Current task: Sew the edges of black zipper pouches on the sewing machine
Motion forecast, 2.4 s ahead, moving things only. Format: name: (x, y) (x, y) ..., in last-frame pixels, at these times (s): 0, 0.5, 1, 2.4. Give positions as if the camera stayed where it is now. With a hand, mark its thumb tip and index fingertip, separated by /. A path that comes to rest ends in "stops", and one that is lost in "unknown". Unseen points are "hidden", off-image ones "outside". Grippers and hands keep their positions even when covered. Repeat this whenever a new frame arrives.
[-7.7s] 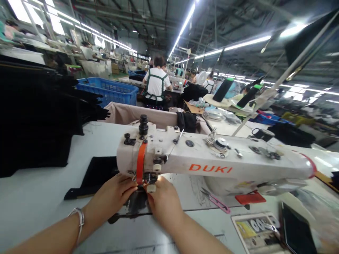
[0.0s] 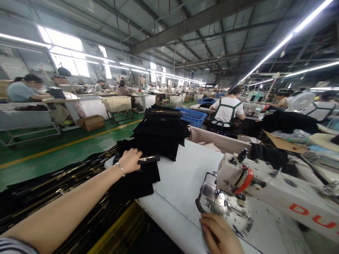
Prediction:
black zipper pouch: (141, 171) (160, 183) outside outside
left hand: (140, 164)/(144, 158) (147, 181)/(159, 165) (198, 231)/(199, 228) (206, 220)/(206, 211)
right hand: (207, 228)/(200, 223) (209, 225)/(207, 210) (211, 249)/(214, 251) outside/(210, 253)

